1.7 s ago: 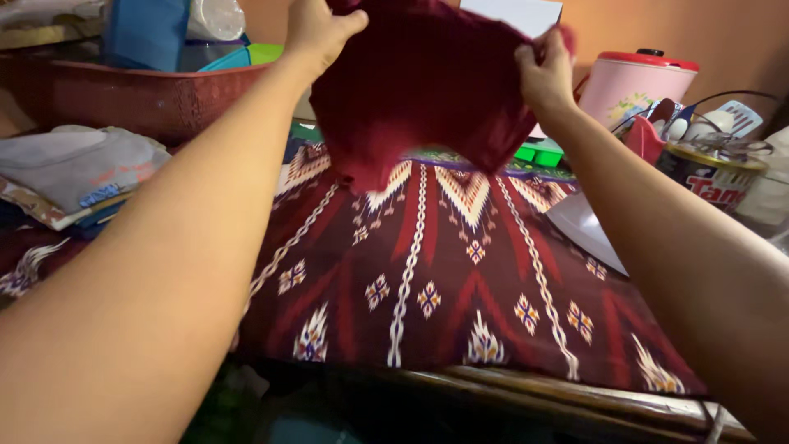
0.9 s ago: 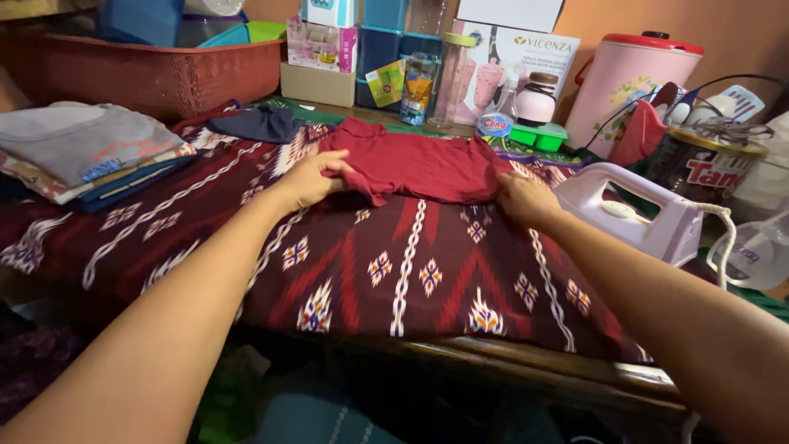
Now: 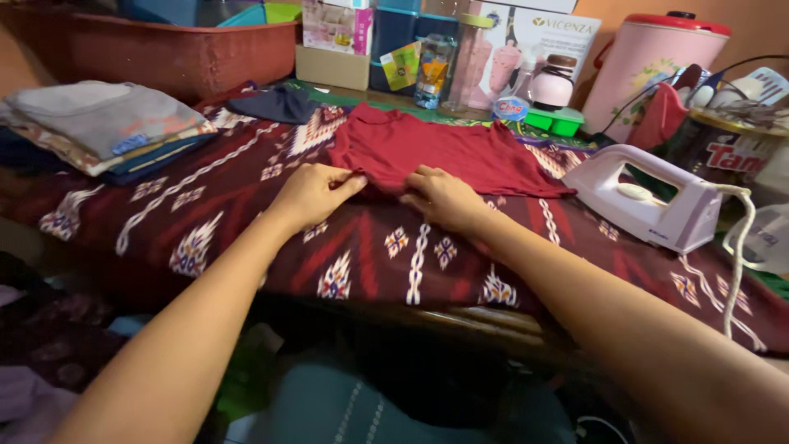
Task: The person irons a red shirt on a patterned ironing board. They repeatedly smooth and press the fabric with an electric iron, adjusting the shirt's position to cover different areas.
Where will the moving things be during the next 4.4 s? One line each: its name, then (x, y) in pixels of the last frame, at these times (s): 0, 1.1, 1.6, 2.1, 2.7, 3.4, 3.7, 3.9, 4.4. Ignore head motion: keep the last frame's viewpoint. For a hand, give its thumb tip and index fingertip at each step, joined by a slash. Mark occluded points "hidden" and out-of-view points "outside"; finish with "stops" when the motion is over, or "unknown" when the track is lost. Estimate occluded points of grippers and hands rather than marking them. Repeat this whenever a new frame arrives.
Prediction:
red shirt: (438, 150) (430, 136) stops
lilac electric iron: (641, 200) (562, 149) (376, 167) (379, 178) (384, 183) (388, 187) (397, 184) (398, 185) (468, 213)
left hand: (364, 178)/(352, 184) (322, 153)/(336, 150) (297, 170)/(321, 163) (290, 167)/(324, 164) (292, 170)/(325, 165) (291, 169)/(324, 164) (294, 169)/(324, 163) (293, 168)/(323, 161) (329, 174)/(339, 167)
right hand: (399, 200)/(404, 190) (545, 114)/(576, 100) (349, 151)/(378, 135) (362, 172)/(372, 157) (358, 162)/(382, 150) (358, 165)/(386, 152) (366, 165)/(394, 155) (367, 164)/(391, 153) (434, 195)/(444, 176)

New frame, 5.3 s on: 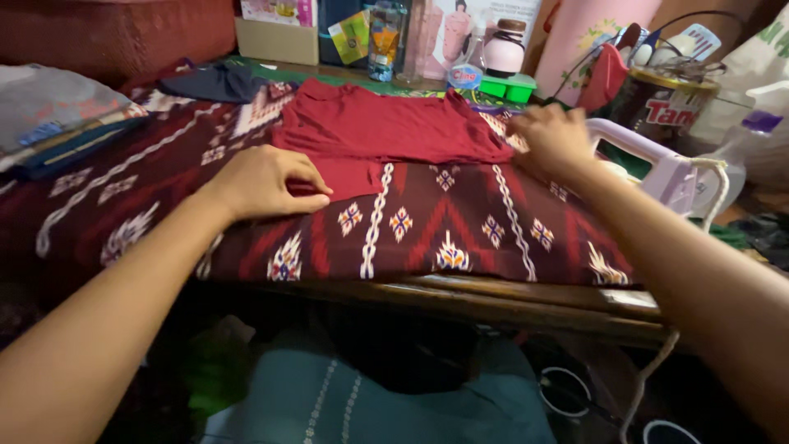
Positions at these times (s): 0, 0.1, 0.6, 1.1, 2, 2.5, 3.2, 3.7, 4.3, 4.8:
red shirt: (385, 130) (380, 133) (327, 190) stops
lilac electric iron: (641, 173) (641, 173) (602, 179) (537, 133) (315, 174) (368, 175) (417, 169) (479, 172) (525, 181) (380, 160)
left hand: (323, 204)/(321, 192) (326, 193)/(319, 187) (294, 137)/(294, 186) (258, 162)/(244, 159) (238, 173)/(201, 196) (254, 208)/(237, 205) (260, 206)/(258, 187) (357, 216)/(357, 205) (340, 199)/(350, 196) (260, 163)/(239, 146)
right hand: (525, 157)/(517, 138) (490, 162)/(483, 150) (533, 137)/(538, 133) (508, 104)/(543, 93) (297, 163)/(330, 140) (350, 165)/(379, 139) (387, 152)/(410, 133) (451, 161)/(473, 139) (496, 166)/(517, 157) (358, 150)/(376, 130)

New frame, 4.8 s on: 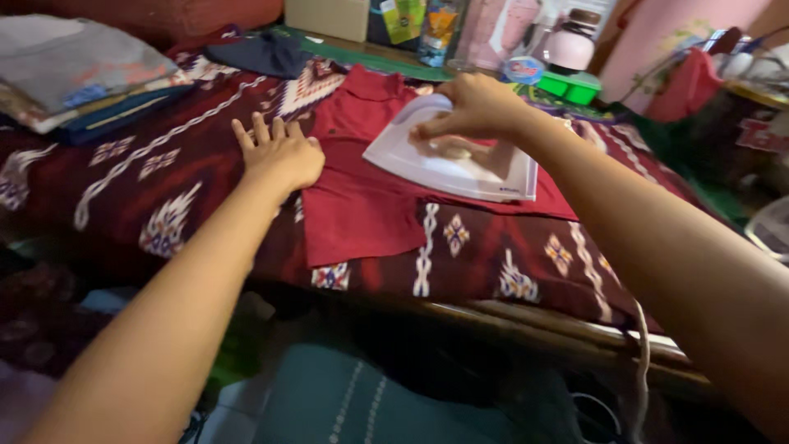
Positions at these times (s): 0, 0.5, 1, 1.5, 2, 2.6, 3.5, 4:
red shirt: (394, 185) (394, 185) (394, 185) (394, 185) (394, 185) (394, 185) (394, 185) (451, 135)
lilac electric iron: (456, 154) (398, 116) (384, 110) (398, 112) (414, 149) (423, 151) (600, 181) (674, 187)
left hand: (310, 140)/(289, 120) (303, 145)/(267, 112) (301, 142)/(284, 110) (307, 143)/(313, 125) (285, 102)/(308, 114) (282, 92)/(315, 116) (489, 208)/(459, 160) (453, 205)/(465, 188)
right hand: (420, 138)/(437, 117) (364, 103)/(393, 84) (350, 96)/(382, 80) (363, 92)/(396, 85) (377, 140)/(392, 114) (388, 139)/(409, 116) (564, 159)/(597, 146) (630, 156)/(679, 109)

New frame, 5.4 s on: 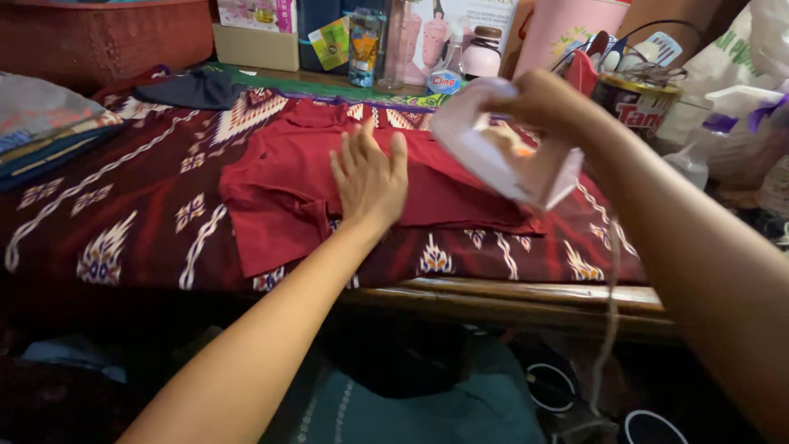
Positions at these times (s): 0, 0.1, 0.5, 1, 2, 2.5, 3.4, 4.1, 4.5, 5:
red shirt: (357, 173) (357, 173) (357, 173) (357, 173) (357, 173) (375, 171) (370, 177) (370, 172) (367, 173) (373, 169)
lilac electric iron: (505, 146) (473, 166) (501, 173) (530, 181) (591, 162) stops
left hand: (399, 140)/(367, 121) (393, 136)/(360, 115) (425, 165)/(389, 142) (424, 196)/(388, 168) (471, 172)/(448, 146) (475, 179)/(450, 157) (478, 180)/(456, 154) (498, 192)/(495, 162) (494, 191)/(478, 158) (498, 195)/(476, 160)
right hand: (483, 111)/(511, 119) (443, 137)/(480, 141) (468, 140)/(504, 132) (501, 148)/(536, 148) (551, 128)/(575, 105) (484, 162)/(499, 164) (511, 159)/(517, 154) (513, 209)/(530, 211) (527, 220)/(535, 212) (483, 157)/(506, 155)

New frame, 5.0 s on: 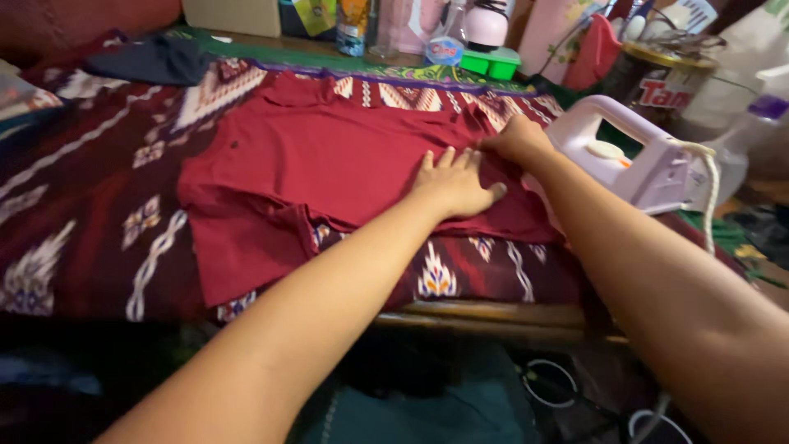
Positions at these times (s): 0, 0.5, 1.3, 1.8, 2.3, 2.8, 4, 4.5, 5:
lilac electric iron: (616, 154) (616, 154) (616, 154) (616, 154) (600, 157) (543, 140) (475, 176) (484, 125) (419, 104)
left hand: (502, 191)/(477, 148) (498, 189)/(469, 148) (498, 193)/(468, 149) (485, 171)/(457, 138) (478, 177)/(454, 147) (392, 60)/(385, 62) (351, 126)/(327, 91) (373, 157)/(340, 110) (325, 141)/(296, 102)
right hand: (483, 141)/(509, 139) (490, 116)/(488, 101) (473, 103)/(474, 113) (439, 111)/(445, 97) (552, 112)/(587, 82) (515, 110)/(532, 89) (442, 151)/(450, 130) (456, 106)/(471, 94) (404, 96)/(415, 81)

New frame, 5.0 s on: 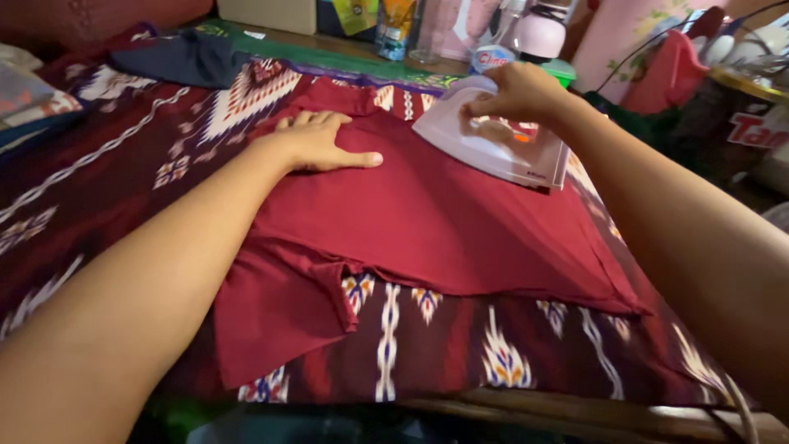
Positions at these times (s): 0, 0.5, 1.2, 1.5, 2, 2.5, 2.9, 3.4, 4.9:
lilac electric iron: (496, 136) (436, 125) (419, 129) (520, 152) (611, 171) (479, 167) (407, 129) (313, 102) (230, 307)
left hand: (373, 163)/(343, 115) (332, 137)/(332, 113) (334, 135)/(330, 111) (346, 140)/(331, 110) (384, 144)/(383, 128) (347, 124)/(327, 106) (258, 128)/(236, 109) (253, 124)/(231, 121) (155, 158)/(175, 172)
right hand: (466, 116)/(478, 98) (426, 108)/(438, 88) (408, 101)/(434, 91) (489, 116)/(524, 106) (565, 131)/(579, 130) (451, 133)/(451, 112) (402, 106)/(417, 102) (320, 89)/(337, 76) (268, 190)/(280, 153)

